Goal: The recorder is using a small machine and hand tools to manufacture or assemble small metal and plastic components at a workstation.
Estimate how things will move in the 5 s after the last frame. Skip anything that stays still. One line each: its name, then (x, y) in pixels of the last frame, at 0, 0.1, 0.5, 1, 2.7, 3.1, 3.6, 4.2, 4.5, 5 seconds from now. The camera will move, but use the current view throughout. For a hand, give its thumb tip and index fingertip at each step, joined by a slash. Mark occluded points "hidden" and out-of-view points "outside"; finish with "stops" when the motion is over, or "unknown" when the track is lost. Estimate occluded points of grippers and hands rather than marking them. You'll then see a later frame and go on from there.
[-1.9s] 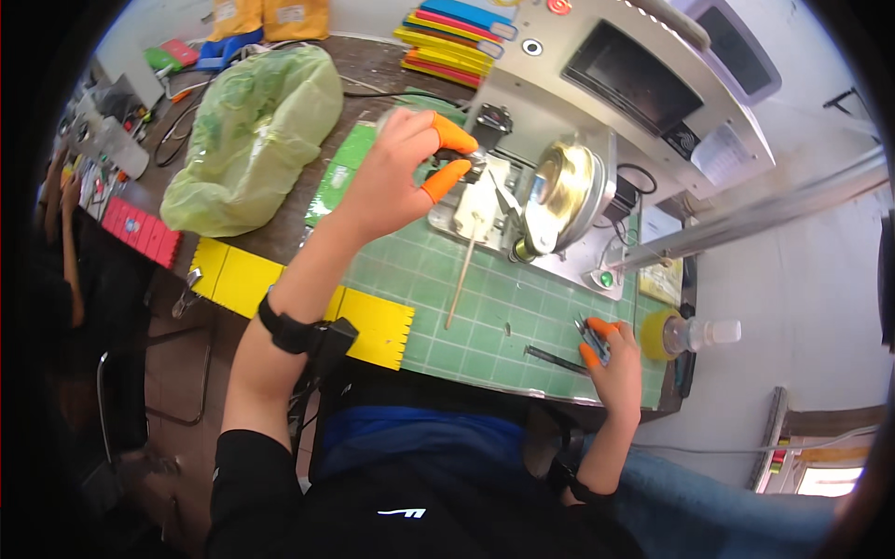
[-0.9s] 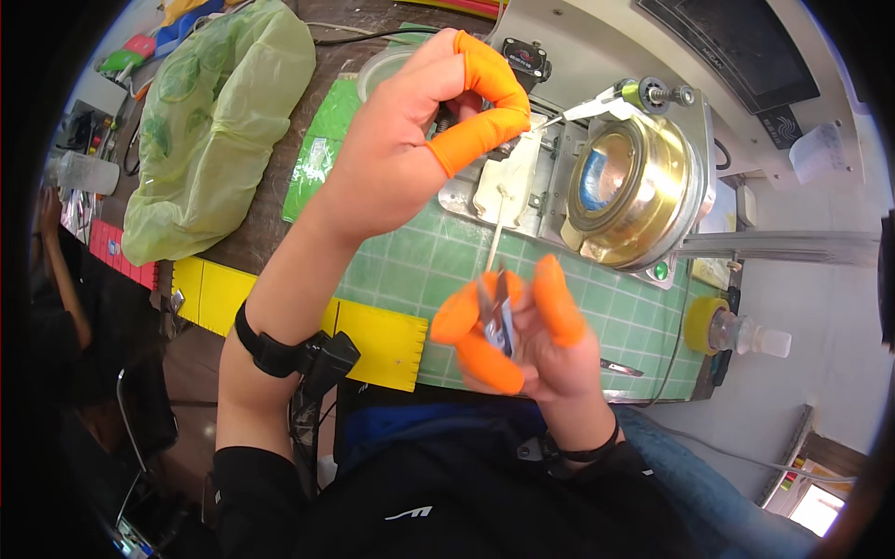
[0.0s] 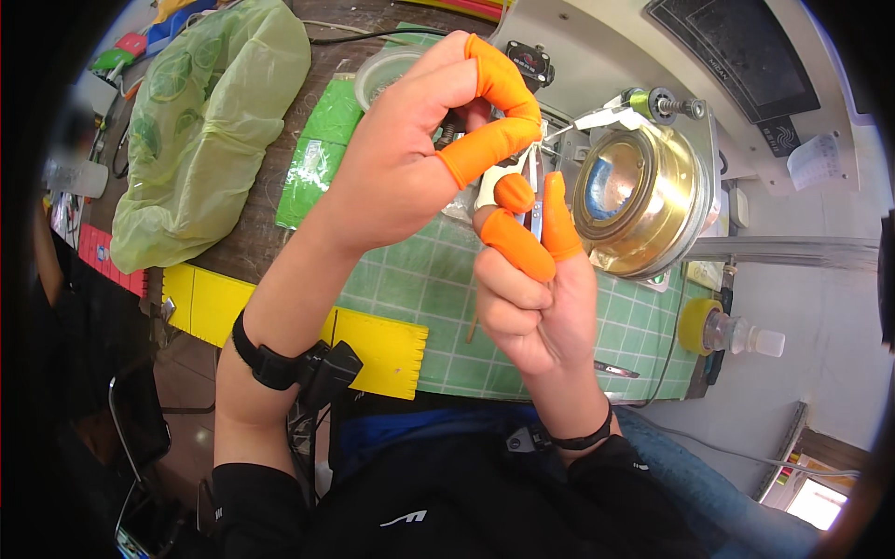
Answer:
blue thread snips: (536, 203) (533, 205) (492, 334) (575, 403) (614, 331) stops
tiny metal hook with fine line: (543, 138) (541, 140) (530, 118) hidden hidden hidden hidden (528, 136) (499, 210) hidden
left hand: (518, 137)/(520, 127) (515, 138)/(519, 130) (499, 124)/(501, 118) (486, 206)/(485, 194) (446, 171)/(473, 106) (437, 152)/(470, 104) (472, 171)/(489, 155) (506, 147)/(508, 123) (481, 212)/(492, 195) (463, 144)/(473, 139)
right hand: (560, 180)/(525, 185) (556, 181)/(520, 183) (514, 290)/(467, 348) (590, 384)/(546, 403) (497, 141)/(492, 133) (496, 148)/(502, 138) (518, 140)/(514, 133) (531, 140)/(519, 132) (507, 210)/(496, 196) (707, 345)/(694, 326)

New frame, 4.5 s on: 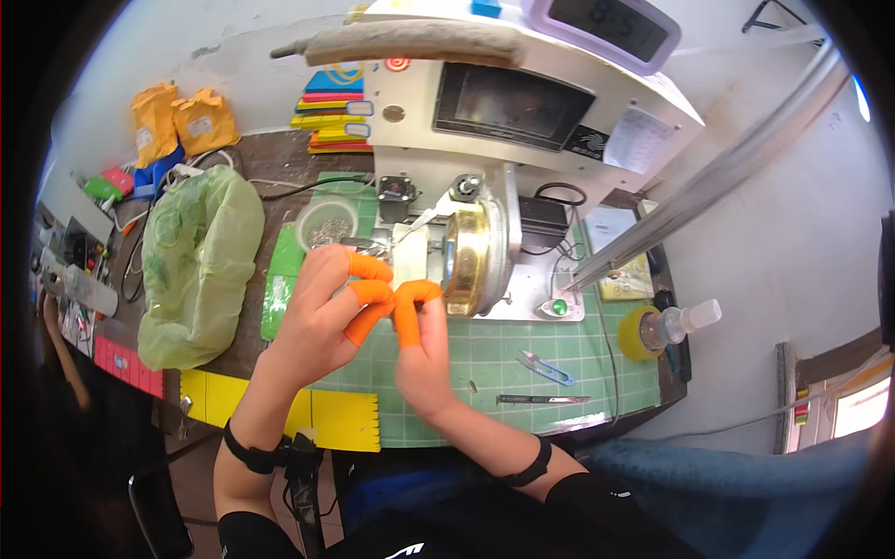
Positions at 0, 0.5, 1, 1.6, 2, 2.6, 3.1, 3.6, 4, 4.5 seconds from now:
small white glue bottle: (698, 316) (698, 316) (767, 329) (498, 215) (493, 214) (474, 220) (624, 319) (716, 304) (713, 318) (640, 331)
tiny metal hook with fine line: (394, 296) hidden hidden (419, 267) (418, 265) (414, 266) hidden hidden hidden hidden
left hand: (382, 300)/(380, 287) (360, 260)/(364, 255) (399, 282)/(391, 269) (408, 280)/(396, 266) (408, 279)/(396, 264) (403, 281)/(389, 268) (378, 283)/(371, 273) (370, 272)/(365, 267) (373, 270)/(370, 263) (384, 268)/(383, 257)
right hand: (402, 295)/(395, 288) (615, 343)/(596, 334) (769, 324)/(768, 306) (500, 204)/(501, 176) (502, 196)/(499, 176) (488, 206)/(487, 179) (678, 310)/(663, 283) (715, 293)/(714, 290) (717, 308)/(713, 299) (650, 384)/(652, 367)

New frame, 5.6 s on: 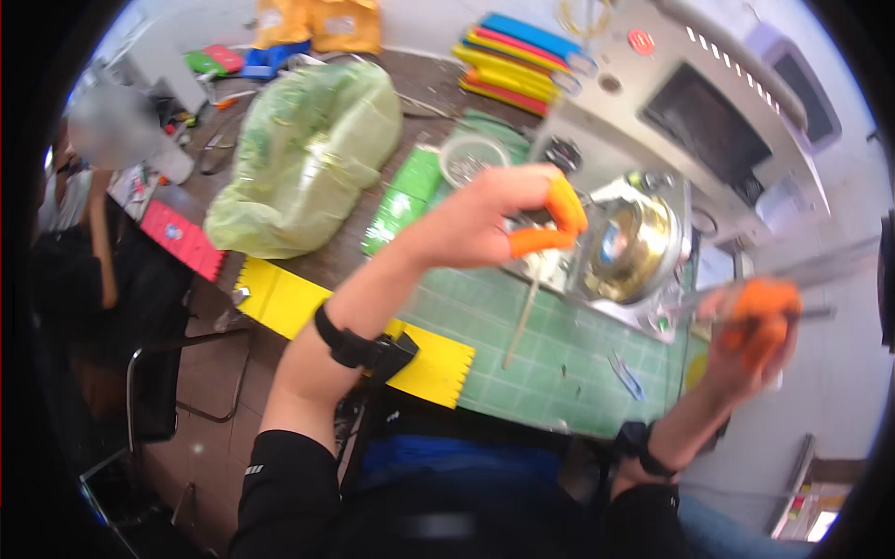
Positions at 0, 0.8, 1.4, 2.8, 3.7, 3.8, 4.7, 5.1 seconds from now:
dark metal tweezers: (769, 319) (672, 263) (665, 281) (581, 400) stops
tiny metal hook with fine line: hidden (578, 234) (579, 239) hidden hidden hidden (504, 466) (501, 468)
left hand: (564, 245)/(562, 230) (560, 243)/(558, 225) (561, 248)/(556, 229) (596, 242)/(596, 240) unknown
right hand: (768, 335)/(763, 283) (623, 254)/(645, 233) (612, 273)/(634, 251) (722, 289)/(729, 290) (705, 356)/(704, 339) (682, 377)/(677, 359) (491, 481)/(508, 443) (487, 474)/(504, 454)

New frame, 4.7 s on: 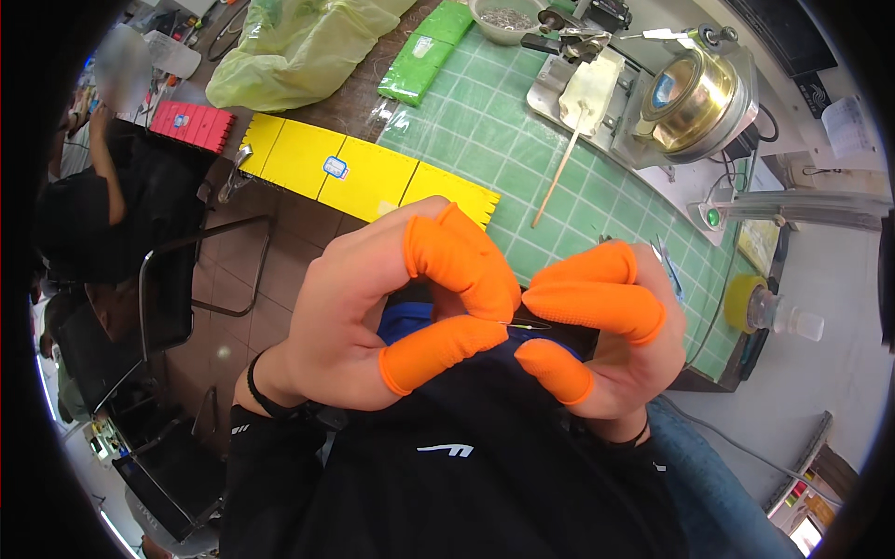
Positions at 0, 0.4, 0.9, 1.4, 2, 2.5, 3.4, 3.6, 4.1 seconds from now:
tiny metal hook with fine line: (523, 327) (518, 330) (516, 333) (523, 359) (512, 341) (457, 276) hidden hidden hidden
left hand: (491, 350)/(477, 312) (500, 353)/(483, 317) (496, 338)/(481, 320) (500, 360)/(489, 340) (486, 349)/(469, 318) (442, 283)/(447, 256) (101, 300)/(93, 289) (76, 372)/(67, 363) (321, 231)/(329, 207)
right hand: (503, 350)/(533, 289) (500, 341)/(526, 307) (497, 343)/(529, 309) (499, 379)/(530, 334) (485, 370)/(512, 323) (470, 290)/(473, 282) (463, 264)/(459, 187) (468, 262)/(465, 184) (471, 265)/(464, 190)

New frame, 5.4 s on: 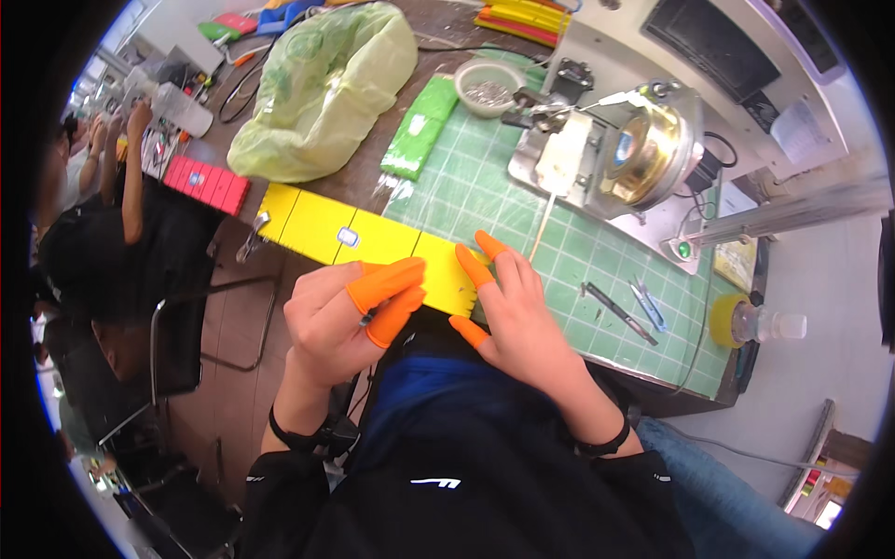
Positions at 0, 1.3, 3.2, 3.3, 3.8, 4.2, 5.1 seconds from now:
tiny metal hook: hidden hidden (520, 305) (521, 304) (540, 272) (532, 173) (566, 124)
left hand: (408, 284)/(408, 261) (481, 83)/(481, 81) (508, 307)/(523, 287) (507, 307)/(522, 287) (518, 279)/(529, 257) (484, 150)/(486, 136) (550, 107)/(558, 96)
right hand: (467, 319)/(467, 250) (542, 327)/(543, 312) (510, 325)/(514, 296) (511, 324)/(516, 297) (541, 291)/(545, 272) (525, 186)/(531, 168) (577, 134)/(572, 127)

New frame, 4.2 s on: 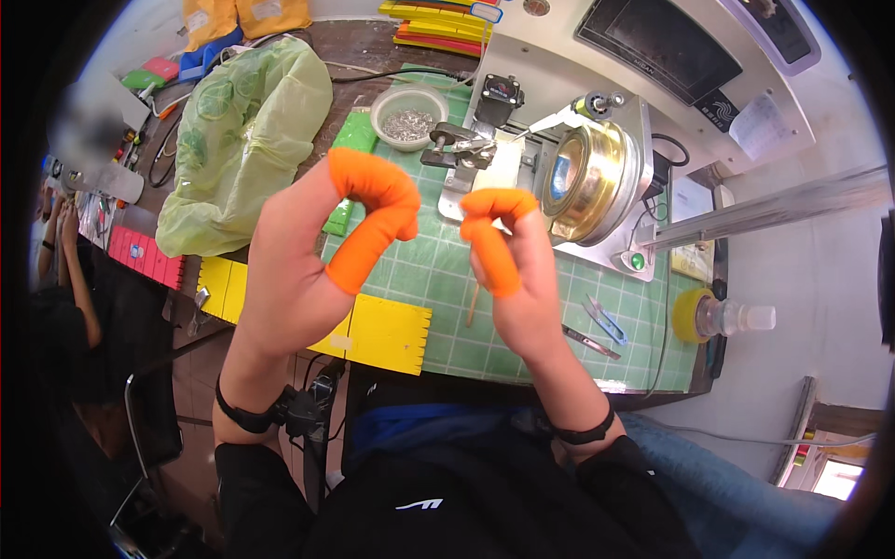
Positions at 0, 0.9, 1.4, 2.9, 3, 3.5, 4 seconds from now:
tiny metal hook: (463, 224) (496, 157) (493, 154) (493, 154) (494, 155) (490, 152) hidden
left hand: (401, 222)/(400, 207) (476, 142)/(484, 128) (467, 145)/(470, 132) (453, 181)/(474, 163) (453, 182)/(470, 163) (450, 183)/(467, 163) (405, 190)/(409, 162)
right hand: (456, 240)/(461, 217) (510, 166)/(504, 157) (503, 157)/(496, 153) (490, 159)/(501, 152) (493, 159)/(500, 151) (519, 158)/(496, 145) (498, 174)/(491, 152)

